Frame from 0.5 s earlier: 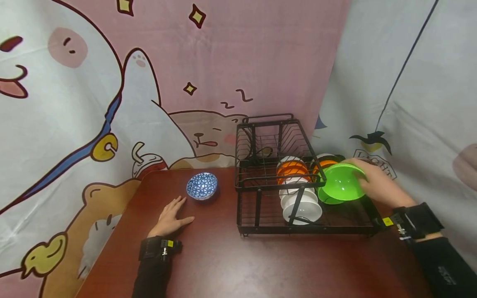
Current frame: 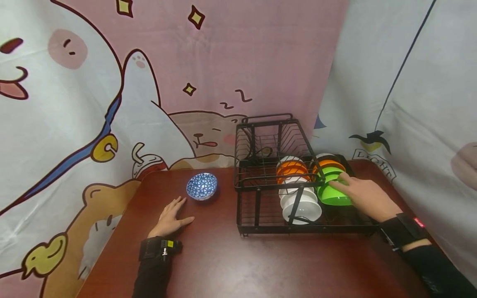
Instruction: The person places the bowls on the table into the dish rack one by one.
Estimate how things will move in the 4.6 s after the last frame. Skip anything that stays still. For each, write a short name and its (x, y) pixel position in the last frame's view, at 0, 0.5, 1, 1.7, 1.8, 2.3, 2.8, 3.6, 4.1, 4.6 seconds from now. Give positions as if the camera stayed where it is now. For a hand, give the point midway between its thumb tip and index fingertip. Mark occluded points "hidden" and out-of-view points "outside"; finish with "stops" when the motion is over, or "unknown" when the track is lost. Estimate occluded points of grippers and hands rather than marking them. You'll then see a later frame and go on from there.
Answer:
blue patterned ceramic bowl: (201, 186) (201, 186) (201, 186) (201, 186) (201, 186) (202, 187) (195, 167) (217, 132) (264, 141) (270, 142)
left hand: (187, 210) (186, 210) (187, 210) (186, 208) (184, 203) (191, 193) (181, 173) (201, 134) (247, 133) (253, 133)
right hand: (344, 191) (344, 194) (341, 192) (342, 193) (341, 193) (337, 195) (346, 150) (310, 101) (270, 127) (277, 128)

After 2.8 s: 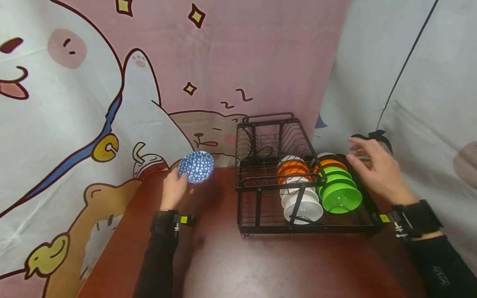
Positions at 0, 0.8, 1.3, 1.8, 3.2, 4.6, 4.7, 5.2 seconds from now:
blue patterned ceramic bowl: (196, 167) (218, 132) (265, 140) (271, 141) (351, 164) (341, 204) (341, 203) (342, 209)
left hand: (182, 173) (202, 134) (247, 133) (253, 133) (209, 208) stops
right hand: (348, 150) (312, 101) (271, 126) (278, 127) (363, 156) (347, 207) stops

